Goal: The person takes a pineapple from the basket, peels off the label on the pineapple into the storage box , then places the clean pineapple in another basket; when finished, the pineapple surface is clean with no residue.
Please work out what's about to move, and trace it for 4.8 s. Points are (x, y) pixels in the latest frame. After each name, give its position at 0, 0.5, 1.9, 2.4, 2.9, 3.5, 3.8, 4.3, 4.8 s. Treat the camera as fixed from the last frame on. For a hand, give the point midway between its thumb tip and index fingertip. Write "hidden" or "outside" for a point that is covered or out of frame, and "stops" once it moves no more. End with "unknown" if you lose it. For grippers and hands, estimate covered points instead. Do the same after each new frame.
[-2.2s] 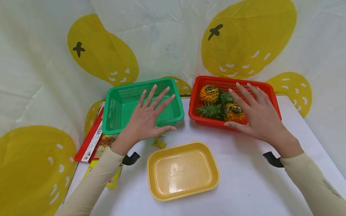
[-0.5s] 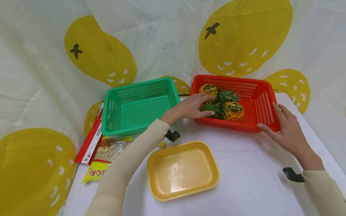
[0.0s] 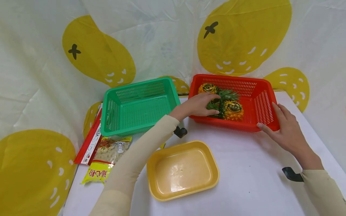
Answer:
small pineapple: (227, 110) (227, 110) (226, 110) (226, 111) (227, 111) (232, 100) (238, 105) (247, 134) (249, 149)
round black and gold label: (235, 107) (235, 107) (234, 108) (234, 109) (235, 109) (240, 95) (247, 99) (259, 132) (261, 148)
left hand: (224, 105) (226, 106) (223, 110) (223, 110) (223, 109) (227, 101) (231, 105) (239, 132) (241, 144)

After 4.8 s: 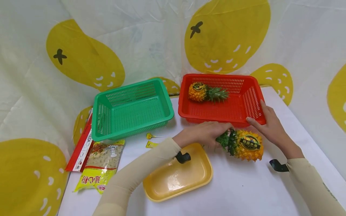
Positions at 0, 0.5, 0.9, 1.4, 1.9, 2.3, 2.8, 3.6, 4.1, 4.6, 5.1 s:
round black and gold label: (250, 143) (257, 146) (247, 143) (245, 139) (245, 138) (244, 137) (247, 140) (247, 141) (247, 141) (235, 143) (207, 142)
left hand: (232, 140) (238, 142) (232, 140) (230, 141) (230, 140) (230, 139) (232, 141) (248, 140) (248, 140) (235, 141) (206, 142)
right hand: (259, 110) (260, 110) (260, 111) (274, 125) (252, 141) (247, 141) stops

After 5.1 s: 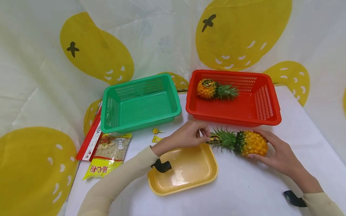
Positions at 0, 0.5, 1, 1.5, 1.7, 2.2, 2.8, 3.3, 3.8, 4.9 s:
round black and gold label: (214, 140) (201, 150) (201, 157) stops
left hand: (213, 140) (200, 149) (199, 155) (197, 154) (197, 154) (206, 148) (239, 140) (248, 142) stops
right hand: (256, 144) (256, 143) (256, 143) (257, 143) (256, 143) (257, 143) (257, 143) (256, 144) (257, 143) (274, 110)

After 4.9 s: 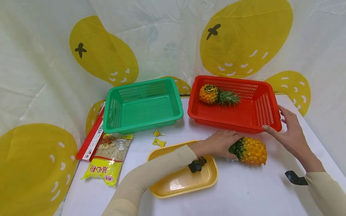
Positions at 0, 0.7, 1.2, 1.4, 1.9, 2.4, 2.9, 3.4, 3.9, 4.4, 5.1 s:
small pineapple: (245, 149) (245, 150) (252, 151) (255, 152) (241, 130) (207, 105) (176, 91) (160, 87) (160, 94) (160, 96) (159, 97)
left hand: (246, 149) (248, 149) (253, 150) (255, 151) (241, 129) (207, 105) (175, 92) (159, 88) (158, 94) stops

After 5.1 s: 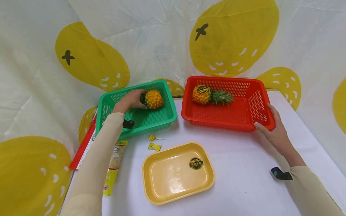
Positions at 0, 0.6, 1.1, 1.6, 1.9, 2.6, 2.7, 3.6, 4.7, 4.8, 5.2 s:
small pineapple: (209, 95) (209, 95) (209, 95) (209, 95) (209, 95) (209, 96) (210, 96) (210, 97) (211, 97) (212, 97) (216, 97)
left hand: (149, 99) (151, 95) (171, 89) (196, 91) (205, 92) (211, 91) (212, 91) (211, 93) (211, 97) (211, 96) (215, 97)

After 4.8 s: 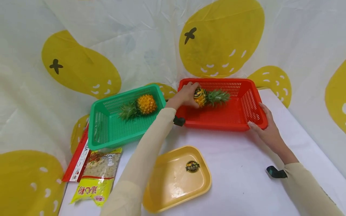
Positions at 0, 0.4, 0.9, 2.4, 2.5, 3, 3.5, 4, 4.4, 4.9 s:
small pineapple: (204, 98) (208, 98) (210, 108) (227, 149) (228, 149) (232, 152) stops
left hand: (204, 97) (207, 97) (208, 108) (225, 147) (226, 147) (230, 149) stops
right hand: (260, 113) (259, 113) (260, 113) (260, 113) (260, 113) (260, 113) (260, 113) (260, 113) (267, 114) (246, 140)

